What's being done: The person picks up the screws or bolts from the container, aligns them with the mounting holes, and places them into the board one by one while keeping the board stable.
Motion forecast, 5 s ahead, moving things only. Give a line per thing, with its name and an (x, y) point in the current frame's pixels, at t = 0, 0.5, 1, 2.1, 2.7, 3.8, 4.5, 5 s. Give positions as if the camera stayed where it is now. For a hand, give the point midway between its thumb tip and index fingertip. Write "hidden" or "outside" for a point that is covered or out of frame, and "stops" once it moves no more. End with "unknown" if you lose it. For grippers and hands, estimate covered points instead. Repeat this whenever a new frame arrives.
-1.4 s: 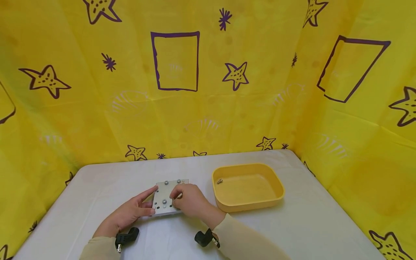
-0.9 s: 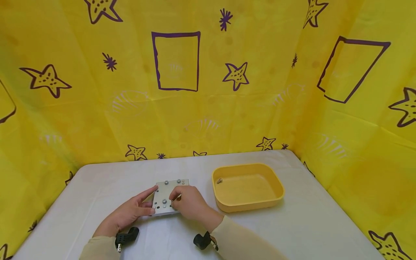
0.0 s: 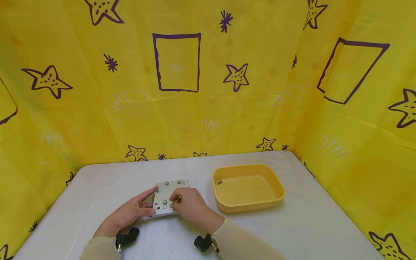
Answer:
short silver bolt: (220, 181) (220, 181) (220, 181) (221, 185) (221, 185) hidden (225, 175) (210, 169)
right hand: (167, 206) (201, 171) (215, 185) (217, 190) (217, 190) (219, 193) (221, 178) (205, 171)

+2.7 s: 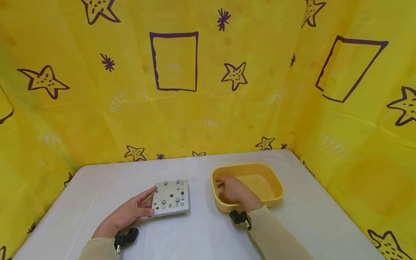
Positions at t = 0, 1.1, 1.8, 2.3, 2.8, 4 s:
short silver bolt: (220, 185) hidden (224, 174) (209, 168) (183, 183) hidden
right hand: (216, 190) (218, 192) (220, 178) (204, 171) (180, 181) (166, 195)

